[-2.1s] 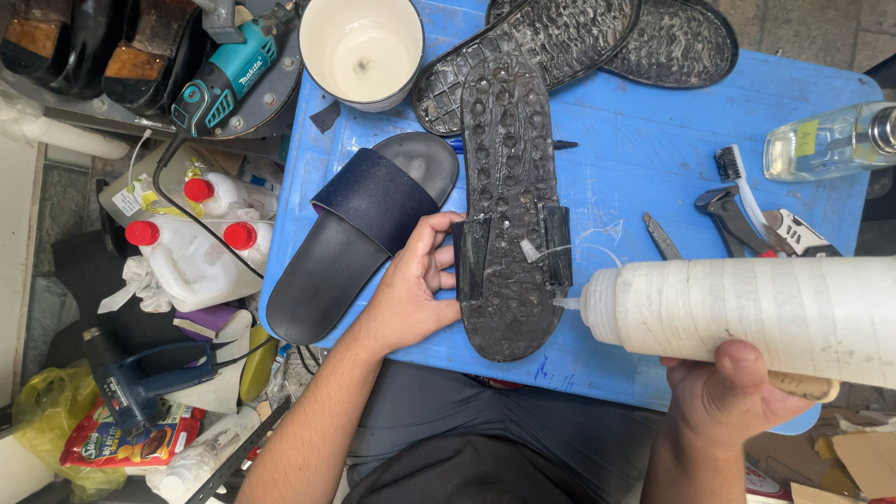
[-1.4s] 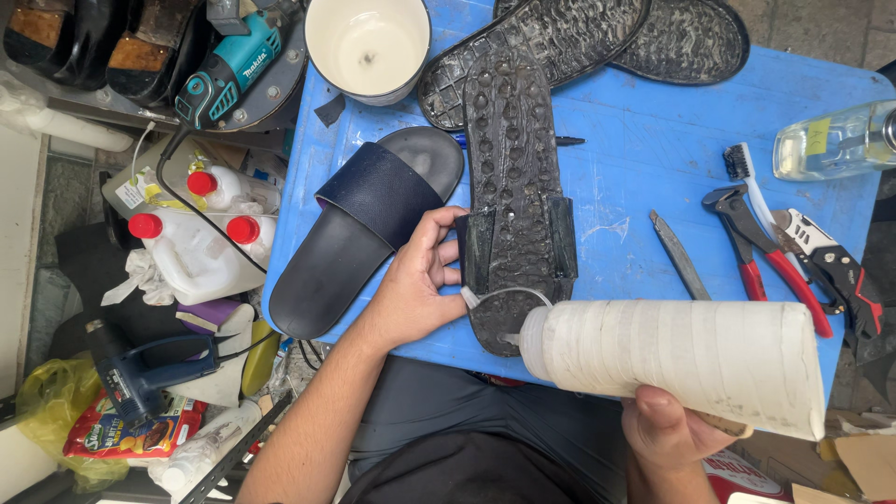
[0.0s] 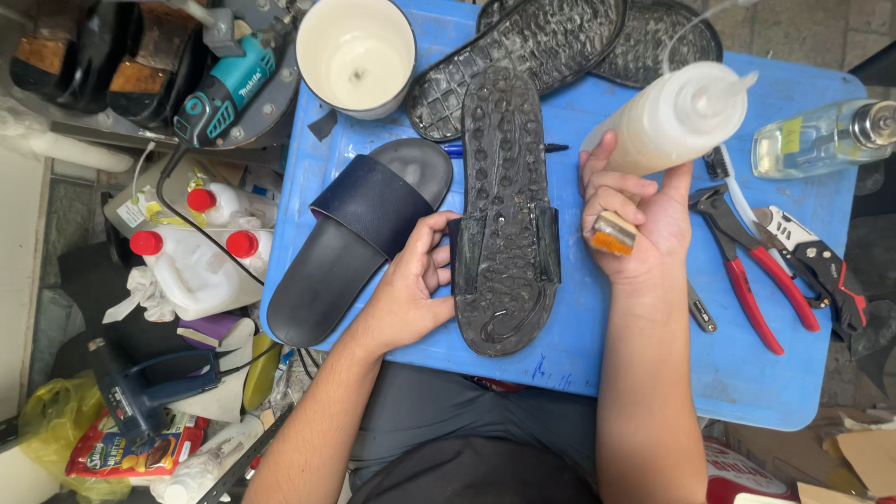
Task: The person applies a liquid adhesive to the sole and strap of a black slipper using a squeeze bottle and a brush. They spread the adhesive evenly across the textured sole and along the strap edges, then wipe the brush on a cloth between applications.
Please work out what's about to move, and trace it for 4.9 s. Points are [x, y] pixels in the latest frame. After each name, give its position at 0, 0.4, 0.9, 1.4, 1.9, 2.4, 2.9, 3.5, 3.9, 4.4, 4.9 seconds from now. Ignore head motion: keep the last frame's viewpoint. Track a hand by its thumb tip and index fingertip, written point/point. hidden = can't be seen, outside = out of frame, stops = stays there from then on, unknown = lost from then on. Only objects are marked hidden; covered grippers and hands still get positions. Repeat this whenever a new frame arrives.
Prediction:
wooden brush with orange bristles: [616, 230] [627, 270] [611, 248] [592, 300] [574, 248] [544, 353] [572, 265] [568, 350] [583, 295] [579, 361] [574, 351]
right hand: [698, 136]/[584, 142] [696, 189]/[662, 210] [591, 251]/[602, 228] [590, 323]/[581, 281] [548, 251]/[553, 230] [546, 372]/[530, 327] [555, 270]/[561, 252] [551, 356]/[552, 331] [566, 294]/[572, 269] [560, 373]/[566, 341] [570, 370]/[566, 331]

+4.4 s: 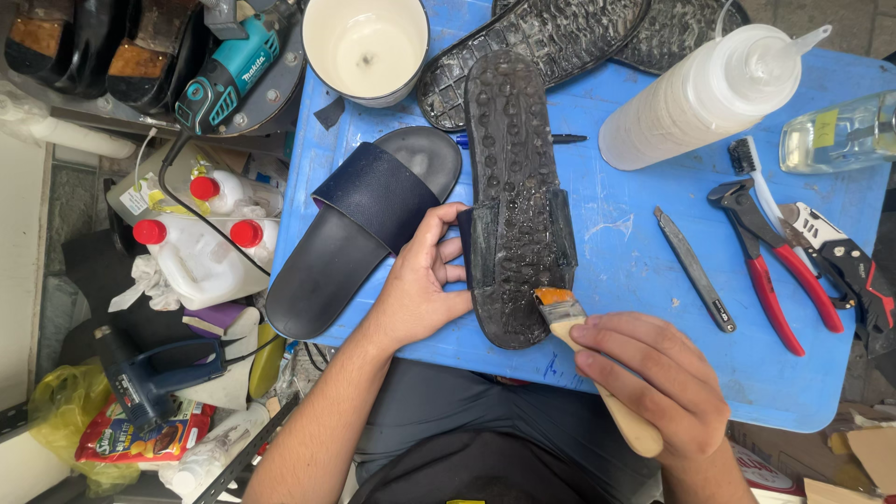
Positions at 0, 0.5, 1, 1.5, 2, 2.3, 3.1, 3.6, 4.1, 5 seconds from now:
black slipper with bare studded underside: [514, 202] [514, 203] [507, 198] [505, 194] [503, 198] [515, 203] [523, 215] stops
wooden brush with orange bristles: [596, 368] [591, 358] [542, 385] [560, 385] [600, 373] [608, 275] [606, 190] [608, 339] [627, 209] [586, 283]
left hand: [492, 289]/[477, 215] [495, 291]/[478, 218] [502, 294]/[474, 224] [503, 294]/[473, 226] [504, 293]/[473, 228] [504, 297]/[483, 231] [493, 305]/[491, 230] [493, 301]/[481, 226] [495, 305]/[493, 230] [498, 300]/[489, 227]
right hand: [576, 379]/[584, 347] [585, 377]/[584, 337] [535, 366]/[543, 353] [540, 364]/[556, 352] [572, 364]/[587, 350] [581, 270]/[598, 253] [587, 200]/[610, 179] [579, 335]/[605, 320] [603, 208]/[630, 195] [565, 279]/[588, 262]

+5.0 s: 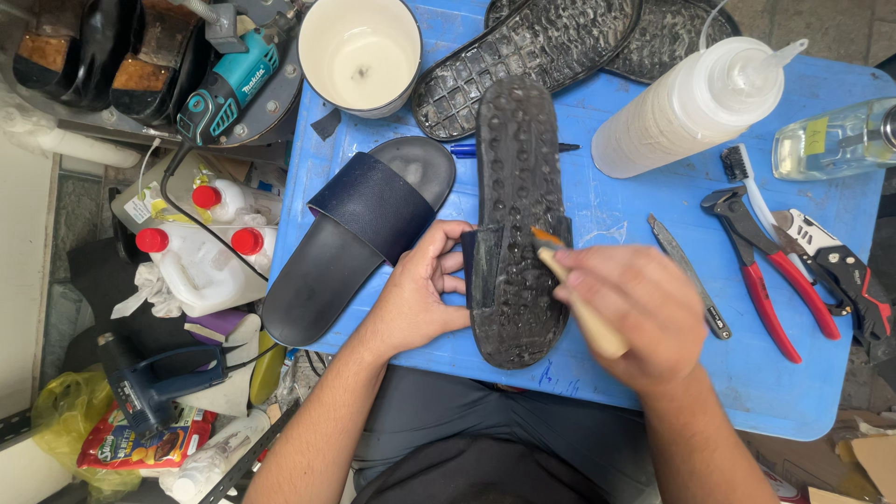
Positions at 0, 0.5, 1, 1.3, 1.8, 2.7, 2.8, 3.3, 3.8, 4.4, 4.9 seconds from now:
black slipper with bare studded underside: [519, 223] [516, 216] [515, 217] [520, 221] [516, 222] [629, 371] [636, 361] outside outside [868, 282] [748, 322]
wooden brush with orange bristles: [577, 291] [628, 365] [596, 363] [546, 365] [716, 356] [671, 416] [687, 418] [858, 398] [823, 348] [836, 355] [846, 360]
left hand: [494, 309]/[484, 237] [497, 304]/[479, 238] [499, 307]/[481, 240] [500, 309]/[484, 237] [490, 302]/[476, 216] [522, 423]/[570, 283] [547, 411]/[586, 284] outside outside outside/[465, 487] [383, 354]/[329, 356]
right hand: [557, 287]/[577, 271] [598, 353]/[633, 346] [565, 364]/[591, 343] [533, 365]/[546, 345] [746, 363]/[745, 345] [663, 400]/[627, 369] [684, 407]/[656, 377] outside outside outside/[874, 246] [821, 358]/[787, 312]

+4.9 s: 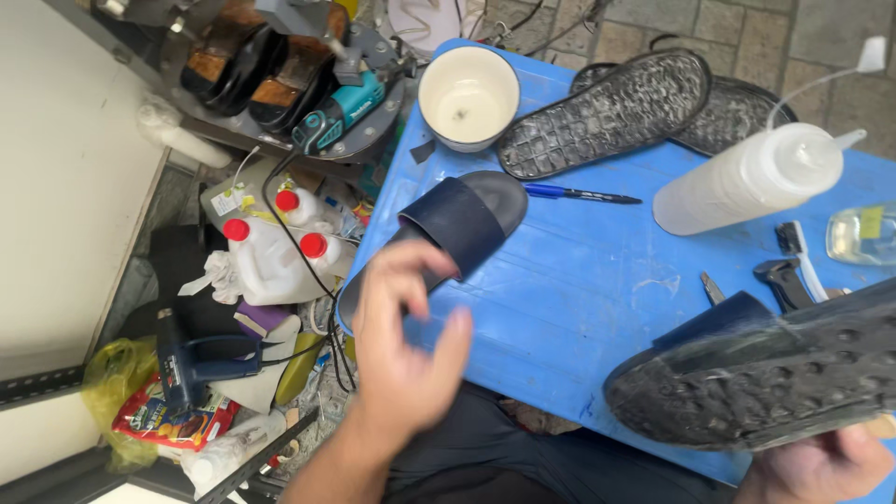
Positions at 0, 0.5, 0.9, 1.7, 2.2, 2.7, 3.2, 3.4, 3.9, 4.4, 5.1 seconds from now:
black slipper with bare studded underside: [784, 375] [606, 233] [514, 196] [437, 171] [438, 155] [421, 173] [421, 173] [421, 173] [421, 173] [423, 167] [435, 161]
black slipper with navy strap: [445, 238] [456, 349] [492, 330] [492, 330] [492, 330] [492, 330] [531, 307] [551, 290] [550, 276] stops
wooden brush with orange bristles: [879, 427] [636, 332] [565, 291] [536, 228] [602, 250] [642, 327] [598, 306] [684, 292] [536, 233] [479, 225] [467, 209]
left hand: [471, 326]/[428, 319] [469, 380]/[432, 350] [351, 315]/[352, 252] [464, 276]/[356, 151] [477, 260]/[381, 161] [391, 228]/[312, 167] [439, 341]/[420, 328] [423, 326]/[397, 310] [382, 246]/[367, 209] [450, 292]/[343, 211] [452, 272]/[336, 213]
right hand: [854, 423]/[821, 375] [647, 299]/[599, 297] [557, 248]/[556, 250] [493, 218]/[486, 217] [556, 236]/[542, 209] [596, 330]/[602, 290] [547, 317]/[592, 250] [630, 288]/[640, 257] [521, 239]/[531, 213] [460, 228]/[476, 218] [446, 213]/[464, 199]

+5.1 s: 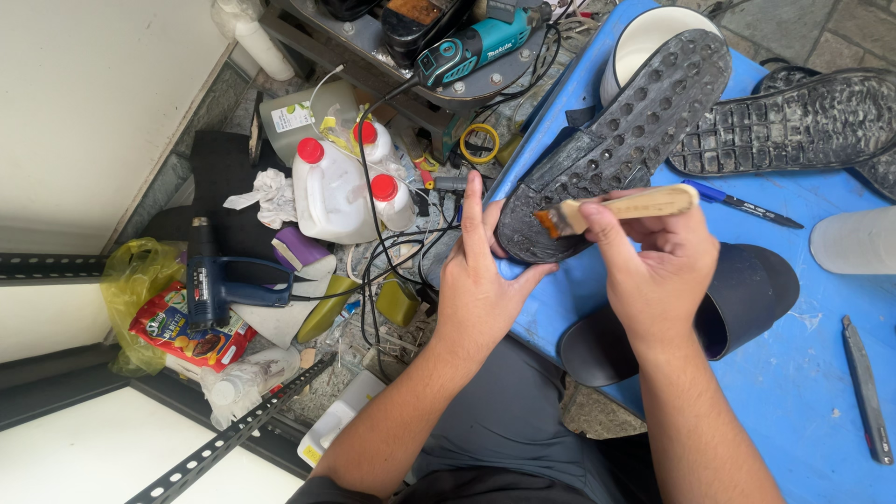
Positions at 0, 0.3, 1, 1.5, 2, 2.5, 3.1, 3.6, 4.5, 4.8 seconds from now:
black slipper with bare studded underside: [613, 148] [613, 145] [611, 146] [614, 147] [608, 125] stops
wooden brush with orange bristles: [617, 210] [594, 222] [598, 207] [609, 230] [826, 328] [662, 365] [615, 333] [657, 363] outside outside
crumpled white cloth: [267, 197] [267, 197] [267, 197] [267, 197] [267, 197] [267, 197] [267, 211] [227, 215] outside [872, 424]
left hand: [559, 271]/[466, 173] [556, 270]/[467, 174] [556, 269]/[469, 176] [554, 269]/[473, 178] [536, 295]/[466, 203] [259, 233]/[263, 230] [292, 222]/[289, 216] [205, 226]/[189, 234] [808, 398]/[816, 370] [796, 391]/[784, 332]
right hand: [592, 208]/[615, 197] [575, 226]/[594, 212] [579, 206]/[597, 196] [591, 235]/[614, 219] [840, 334]/[841, 323] [662, 365]/[676, 351] [626, 324]/[622, 306] [670, 376]/[659, 356] outside outside

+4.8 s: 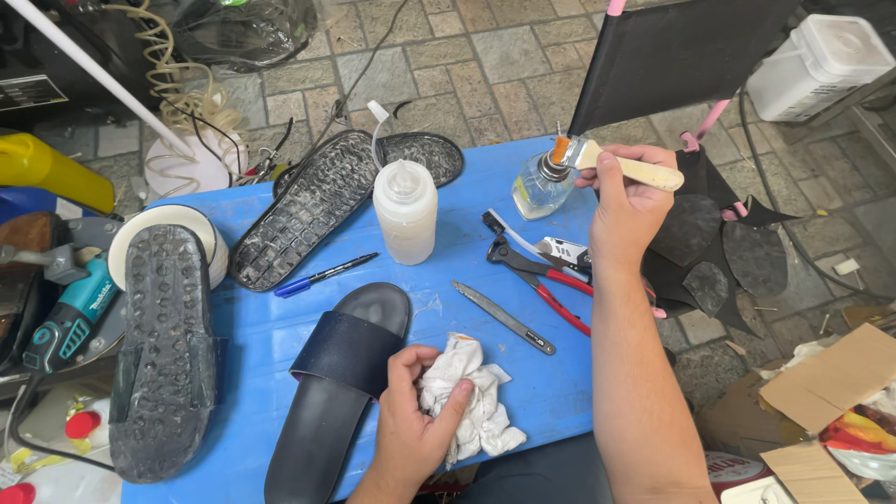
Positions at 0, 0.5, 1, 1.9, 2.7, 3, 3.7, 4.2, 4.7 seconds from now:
left hand: [465, 388]/[431, 355] [461, 397]/[446, 368] [467, 396]/[453, 363] [466, 390]/[454, 363] [468, 394]/[460, 365] [470, 396]/[461, 364] [470, 401]/[459, 364] [465, 393]/[448, 350] [472, 401]/[455, 360]
right hand: [606, 154]/[622, 151] [604, 156]/[623, 152] [607, 152]/[623, 151] [623, 148]/[633, 148] [616, 153]/[650, 139] [620, 154]/[655, 141] [618, 157]/[649, 145] [610, 161]/[636, 159] [611, 162]/[638, 159]

